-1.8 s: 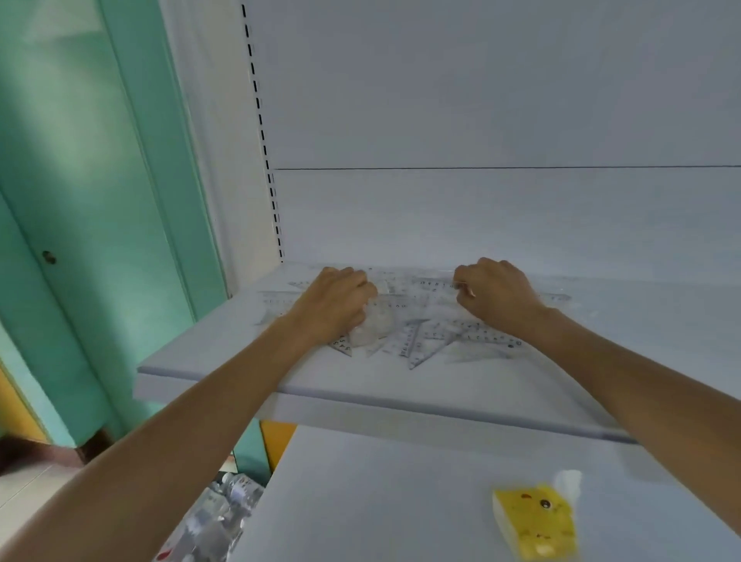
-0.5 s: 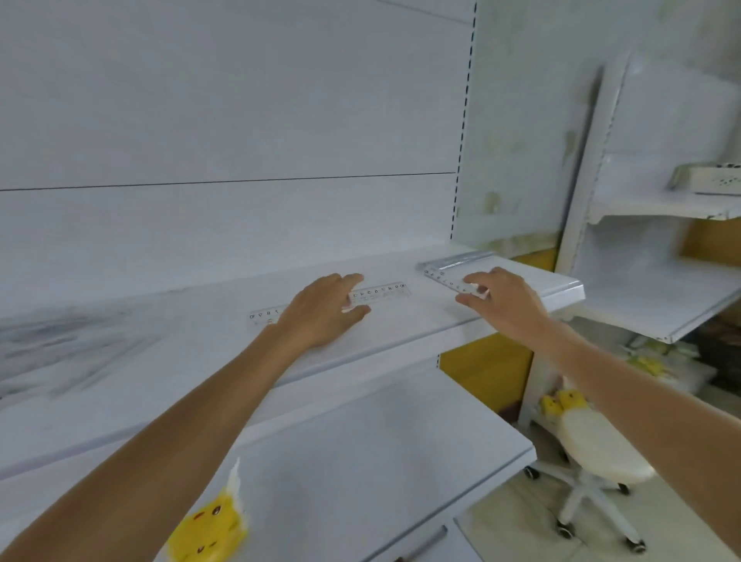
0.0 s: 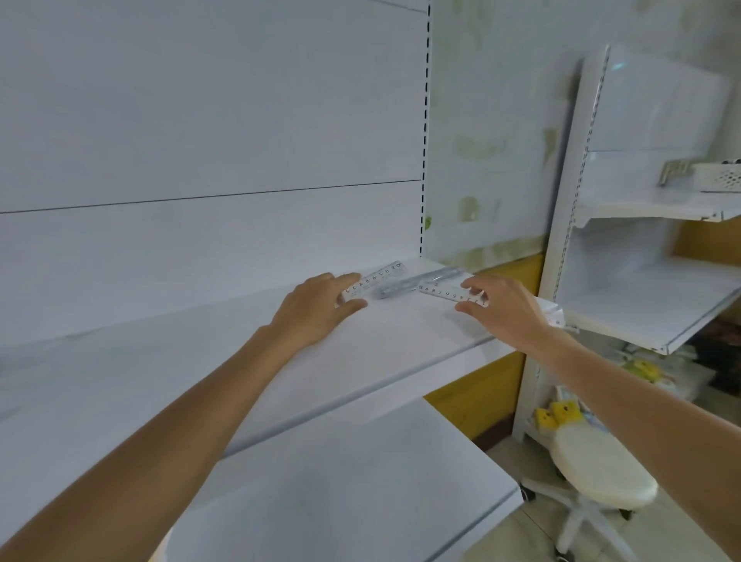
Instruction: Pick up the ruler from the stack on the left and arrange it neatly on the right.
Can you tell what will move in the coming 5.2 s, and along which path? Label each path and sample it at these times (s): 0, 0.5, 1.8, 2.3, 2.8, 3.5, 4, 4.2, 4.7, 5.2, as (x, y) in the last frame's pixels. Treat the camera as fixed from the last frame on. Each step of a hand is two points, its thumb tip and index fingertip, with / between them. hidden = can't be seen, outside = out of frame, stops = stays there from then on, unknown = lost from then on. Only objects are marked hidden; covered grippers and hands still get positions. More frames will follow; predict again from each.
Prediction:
clear straight ruler with black markings: (342, 294) (334, 276) (408, 266) (418, 273) (424, 275) hidden hidden hidden hidden hidden
clear straight ruler with black markings: (486, 301) (449, 268) (460, 266) (460, 266) hidden hidden hidden hidden hidden hidden
left hand: (365, 295)/(360, 266) (354, 282)/(351, 262) (421, 272)/(412, 259) (430, 269)/(423, 266) (416, 269)/(411, 265) outside outside outside outside outside
right hand: (455, 301)/(462, 281) (427, 272)/(415, 255) (449, 298)/(434, 299) (447, 297)/(430, 293) (448, 296)/(434, 294) outside outside outside outside outside

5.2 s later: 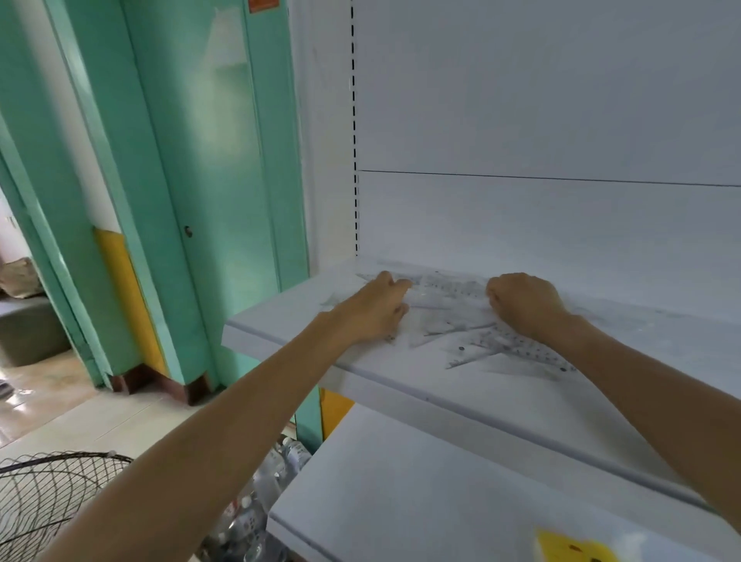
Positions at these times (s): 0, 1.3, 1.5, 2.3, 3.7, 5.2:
clear straight ruler with fine markings: (417, 298) outside outside outside outside hidden
clear straight ruler with black markings: (483, 291) outside hidden hidden hidden hidden
left hand: (403, 304)/(407, 290) outside outside outside outside outside
right hand: (501, 286)/(499, 298) outside unknown

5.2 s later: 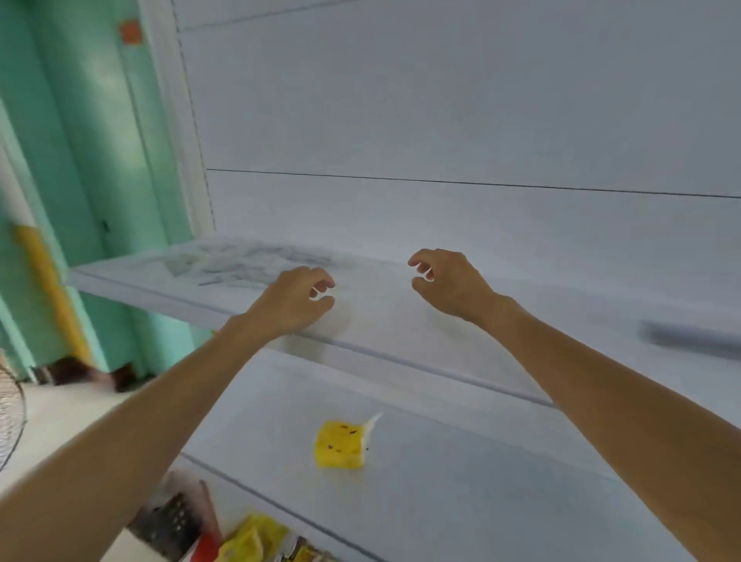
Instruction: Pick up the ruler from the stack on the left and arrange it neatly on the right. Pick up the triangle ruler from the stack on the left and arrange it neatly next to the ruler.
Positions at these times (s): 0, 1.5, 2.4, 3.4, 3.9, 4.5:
clear triangle ruler with a dark dot: hidden (148, 259) (130, 235) (213, 234) (381, 252) (461, 275)
clear triangle ruler with a dark dot: hidden hidden (182, 247) (270, 267) (435, 281) (569, 312)
left hand: (333, 297)/(334, 288) (147, 263)/(153, 253) (122, 244)/(128, 232) (207, 244)/(207, 218) (377, 263)/(375, 240) (460, 288)/(444, 258)
right hand: (414, 276)/(409, 260) (160, 266)/(185, 268) (177, 247)/(177, 247) (274, 262)/(279, 255) (432, 284)/(453, 275) (577, 317)/(591, 310)

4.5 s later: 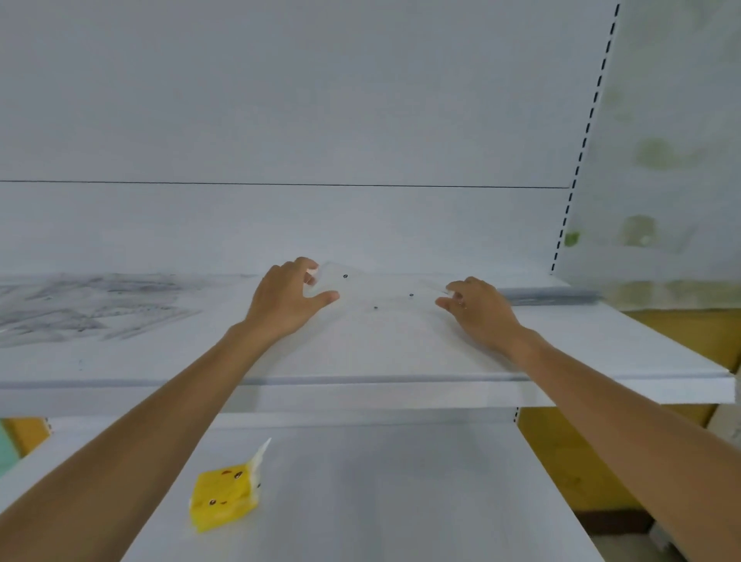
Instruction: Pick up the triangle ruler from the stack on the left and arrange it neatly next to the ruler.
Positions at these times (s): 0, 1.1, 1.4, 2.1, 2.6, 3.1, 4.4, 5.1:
clear triangle ruler with a dark dot: (335, 277) (340, 275) (377, 269) (400, 301) stops
clear triangle ruler with a dark dot: (431, 293) (397, 300) (401, 307) stops
left hand: (336, 289)/(315, 262) (333, 274)/(330, 266) (361, 268)/(363, 265) (386, 300)/(396, 299) (384, 302)/(386, 288) (377, 292)/(376, 285) outside outside
right hand: (438, 296)/(447, 288) (406, 303)/(409, 287) (399, 336)/(399, 325) (397, 334)/(398, 320) (398, 334)/(398, 317) (395, 335)/(396, 319) (37, 281)/(49, 264) (9, 304)/(14, 300)

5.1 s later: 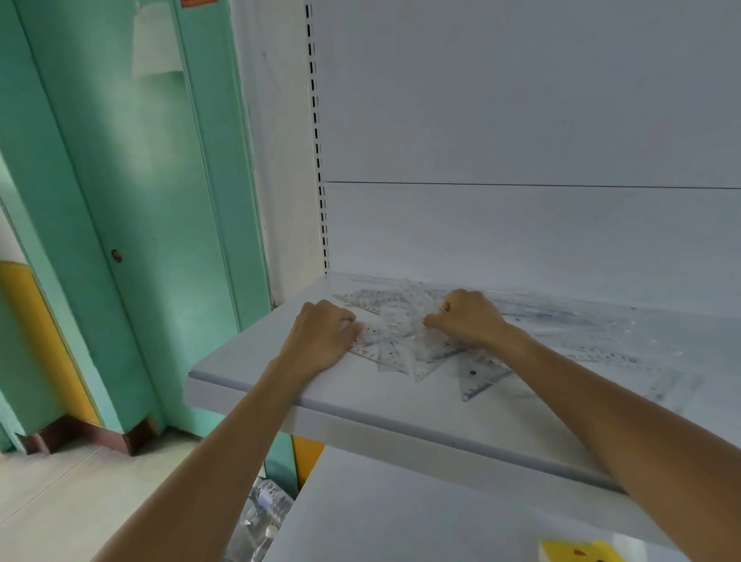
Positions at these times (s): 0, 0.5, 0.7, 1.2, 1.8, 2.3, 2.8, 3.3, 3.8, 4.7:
faint transparent straight ruler: (428, 306) (435, 282) (435, 287) (429, 274) (442, 236) (676, 285) outside outside outside outside
faint transparent straight ruler: hidden hidden (377, 337) (391, 330) (370, 319) (565, 325) outside outside outside outside
left hand: (361, 318)/(350, 335) (396, 328)/(376, 321) (387, 314)/(370, 327) (407, 322)/(381, 315) (369, 291)/(370, 297) (580, 339)/(583, 287) outside outside outside outside
right hand: (429, 322)/(451, 321) (468, 295)/(461, 294) (452, 290)/(457, 293) (448, 284)/(461, 281) (464, 275)/(467, 267) (696, 314)/(713, 291) outside outside outside outside

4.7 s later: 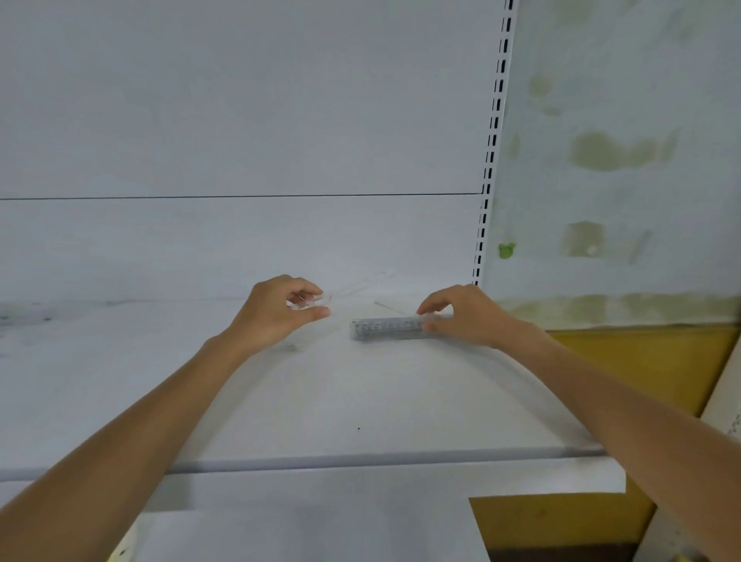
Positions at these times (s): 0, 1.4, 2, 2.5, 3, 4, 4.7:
faint transparent straight ruler: (421, 313) (449, 326) hidden hidden hidden hidden hidden
faint transparent straight ruler: (342, 290) (440, 317) hidden hidden hidden hidden hidden
left hand: (327, 312)/(322, 296) (426, 325)/(416, 313) (217, 326)/(222, 313) outside outside outside outside
right hand: (421, 325)/(416, 314) (437, 361)/(425, 351) (286, 329)/(280, 320) outside outside outside outside

